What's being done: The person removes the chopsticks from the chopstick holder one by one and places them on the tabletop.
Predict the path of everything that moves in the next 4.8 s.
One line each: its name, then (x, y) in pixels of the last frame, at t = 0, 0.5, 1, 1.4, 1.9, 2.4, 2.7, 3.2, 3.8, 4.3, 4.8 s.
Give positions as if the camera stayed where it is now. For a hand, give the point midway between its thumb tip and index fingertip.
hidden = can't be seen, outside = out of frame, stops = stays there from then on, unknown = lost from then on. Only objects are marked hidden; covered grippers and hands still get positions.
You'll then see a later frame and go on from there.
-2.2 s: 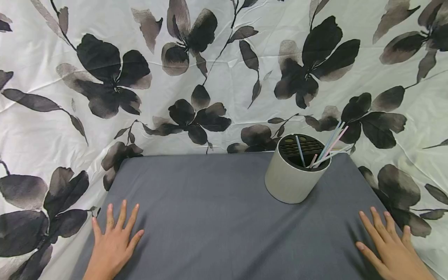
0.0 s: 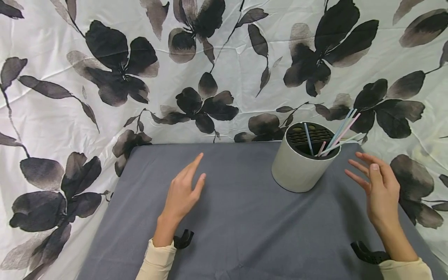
pink straw-like chopstick: (321, 149) (321, 149) (321, 149) (321, 149) (321, 149) (319, 147) (319, 146) (322, 141) (299, 112) (261, 128) (231, 154)
left hand: (209, 164) (240, 155) (280, 150) (302, 144) (324, 144) (327, 150) (326, 150) (330, 140) (308, 106) (269, 110) (237, 133)
right hand: (371, 158) (355, 144) unknown

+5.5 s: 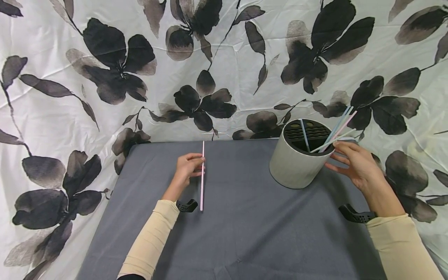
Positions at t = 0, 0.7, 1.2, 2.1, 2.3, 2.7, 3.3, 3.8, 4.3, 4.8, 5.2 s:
pink straw-like chopstick: (202, 176) (193, 179) (192, 182) (191, 189) (184, 188) stops
blue straw-like chopstick: (305, 135) (305, 135) (305, 135) (305, 135) (305, 135) (305, 135) (305, 135) (305, 135) (302, 137) (306, 144) (307, 145)
left hand: (209, 157) (200, 169) (199, 170) (200, 166) (204, 160) (231, 149) (273, 135) (298, 130) (310, 130) (319, 146) (320, 149)

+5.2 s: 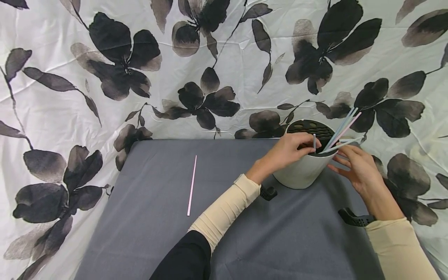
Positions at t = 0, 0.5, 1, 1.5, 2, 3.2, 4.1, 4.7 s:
blue straw-like chopstick: (315, 143) (313, 136) (300, 117) (280, 128) (242, 159) (207, 181) (206, 184) (205, 185)
left hand: (324, 149) (321, 135) (305, 109) (287, 114) (251, 141) (213, 170) (212, 171) (231, 158)

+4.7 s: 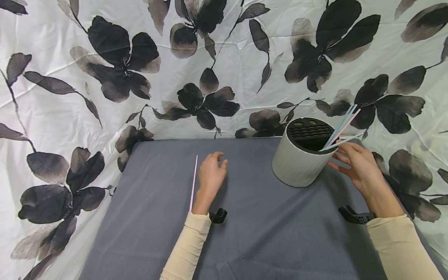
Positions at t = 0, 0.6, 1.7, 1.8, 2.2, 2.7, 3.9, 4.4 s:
pale green straw-like chopstick: (340, 143) (340, 143) (340, 143) (343, 143) (342, 143) (349, 141) (291, 133) (260, 154)
left hand: (231, 158) (286, 148) (335, 151) (335, 153) (335, 150) (343, 145) (300, 127) (268, 145)

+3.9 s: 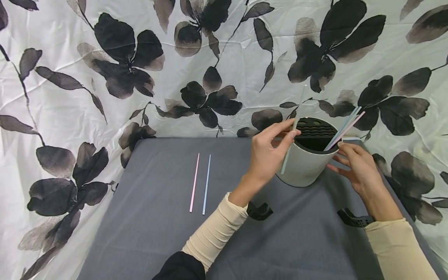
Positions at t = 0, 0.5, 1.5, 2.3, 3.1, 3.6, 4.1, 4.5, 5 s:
pale green straw-like chopstick: (293, 132) (262, 152) (226, 180) (219, 184) (219, 184) (218, 168) stops
left hand: (303, 126) (270, 144) (231, 169) (225, 173) (225, 170) (247, 154) (282, 147) (306, 139) (330, 131)

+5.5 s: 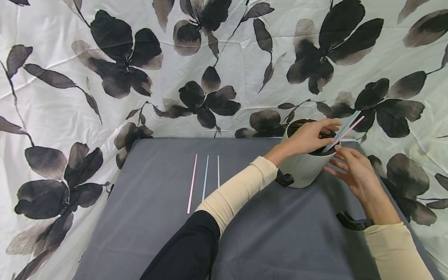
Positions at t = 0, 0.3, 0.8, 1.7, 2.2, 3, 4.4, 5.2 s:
blue straw-like chopstick: (344, 131) (343, 131) (343, 130) (331, 112) (331, 89) (284, 115) (202, 166) (183, 183)
left hand: (345, 132) (346, 135) (342, 137) (341, 108) (338, 85) (296, 103) (209, 152) (190, 170)

